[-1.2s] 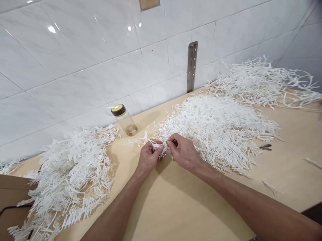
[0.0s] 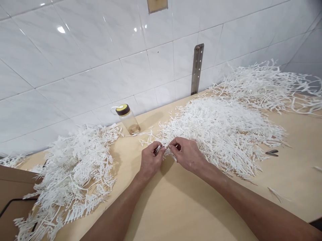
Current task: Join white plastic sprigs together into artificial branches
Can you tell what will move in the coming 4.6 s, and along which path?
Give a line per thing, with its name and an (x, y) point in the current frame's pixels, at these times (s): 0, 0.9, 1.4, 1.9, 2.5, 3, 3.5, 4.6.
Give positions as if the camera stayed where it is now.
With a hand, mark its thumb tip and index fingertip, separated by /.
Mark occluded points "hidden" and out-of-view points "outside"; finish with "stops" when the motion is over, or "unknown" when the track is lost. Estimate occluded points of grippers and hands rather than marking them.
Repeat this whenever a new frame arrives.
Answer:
white branched plastic sprig: (156, 143) (156, 143) (159, 144) (153, 140) (157, 141) (157, 141) (151, 139) (157, 142)
left hand: (165, 147)/(164, 150) (165, 148)/(163, 154) (169, 150)/(166, 155) (165, 144)/(163, 147) (164, 146)/(164, 147) (164, 147)/(160, 153) (161, 142)/(161, 145) (163, 149)/(163, 156)
right hand: (171, 146)/(170, 149) (172, 146)/(170, 150) (181, 141)/(176, 143) (177, 139)/(173, 140) (168, 146)/(168, 150) (170, 145)/(169, 148) (179, 135)/(176, 134) (171, 149)/(169, 153)

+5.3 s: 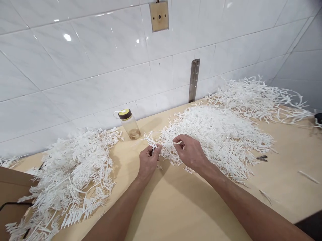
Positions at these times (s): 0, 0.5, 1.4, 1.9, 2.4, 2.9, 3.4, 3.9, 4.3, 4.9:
left hand: (161, 146)/(161, 150) (164, 148)/(163, 153) (156, 144)/(155, 152) (159, 144)/(157, 152) (162, 148)/(158, 157) (161, 147)/(159, 155) (155, 143)/(154, 150) (160, 146)/(159, 154) (160, 145)/(159, 152) (156, 141)/(155, 148)
right hand: (177, 144)/(174, 144) (167, 153)/(166, 156) (166, 152)/(165, 157) (172, 151)/(170, 149) (166, 153)/(165, 156) (168, 152)/(167, 157) (168, 155)/(168, 159) (163, 158)/(164, 155) (168, 152)/(167, 155) (163, 164)/(164, 168)

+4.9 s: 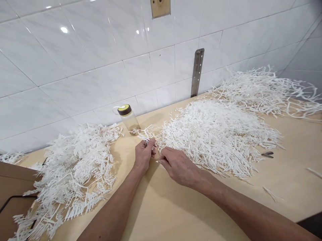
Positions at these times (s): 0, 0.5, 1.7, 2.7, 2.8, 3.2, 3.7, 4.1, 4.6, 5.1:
white branched plastic sprig: (148, 136) (152, 139) (162, 139) (161, 148) stops
left hand: (156, 137)/(155, 144) (158, 138)/(163, 140) (146, 148)/(147, 147) (166, 146)/(166, 148) (165, 145)/(164, 148) (165, 143)/(162, 148) (166, 145)/(164, 146) (166, 144)/(164, 147) (166, 146)/(163, 148) (165, 147)/(164, 152)
right hand: (164, 160)/(164, 164) (169, 144)/(170, 153) (178, 135)/(175, 134) (172, 142)/(167, 141) (172, 141)/(167, 140) (173, 143)/(167, 142) (169, 145)/(166, 146) (170, 146)/(166, 144) (170, 144)/(171, 148) (171, 145)/(169, 149)

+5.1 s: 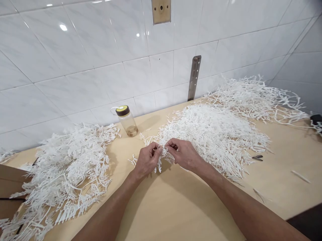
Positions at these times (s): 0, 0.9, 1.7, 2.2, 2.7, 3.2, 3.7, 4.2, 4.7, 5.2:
right hand: (168, 147)/(166, 151) (164, 149)/(163, 150) (165, 151)/(164, 151) (165, 150)/(164, 152) (165, 149)/(163, 150) (168, 149)/(166, 151) (178, 139)/(177, 140) (164, 149)/(163, 150) (165, 148)/(165, 150) (167, 148)/(167, 152)

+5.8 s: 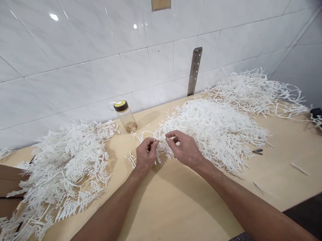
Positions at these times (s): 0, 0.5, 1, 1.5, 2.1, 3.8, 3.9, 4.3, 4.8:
white branched plastic sprig: (156, 145) (159, 146) (158, 146) (147, 143) (152, 143) hidden (147, 142) (152, 145) (155, 146)
left hand: (158, 141)/(158, 144) (160, 143)/(160, 145) (158, 141)/(157, 145) (147, 137)/(147, 142) (153, 137)/(152, 141) unknown
right hand: (169, 139)/(166, 137) (165, 144)/(162, 147) (163, 146)/(163, 150) (158, 152)/(156, 155) (161, 144)/(161, 146) (160, 156)/(158, 158) (160, 156)/(158, 158) (165, 144)/(164, 145) (163, 146)/(161, 149)

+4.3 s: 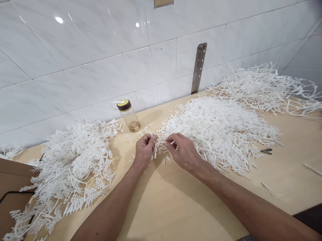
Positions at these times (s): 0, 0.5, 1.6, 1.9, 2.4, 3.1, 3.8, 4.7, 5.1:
white branched plastic sprig: (155, 143) (158, 145) (159, 144) (159, 142) (156, 146) (156, 145) (151, 151) (157, 135) (161, 135)
left hand: (158, 135)/(154, 141) (162, 138)/(159, 143) (159, 136)/(162, 138) (166, 142)/(168, 136) (139, 132)/(135, 123) (140, 138)/(141, 135) (166, 140)/(163, 150) (166, 136)/(166, 141) (169, 137)/(165, 145)
right hand: (168, 143)/(167, 144) (166, 145)/(164, 148) (163, 145)/(163, 147) (162, 148)/(165, 150) (167, 142)/(170, 146) (167, 140)/(170, 144) (165, 141)/(164, 137) (168, 136)/(173, 139) (168, 135)/(171, 136)

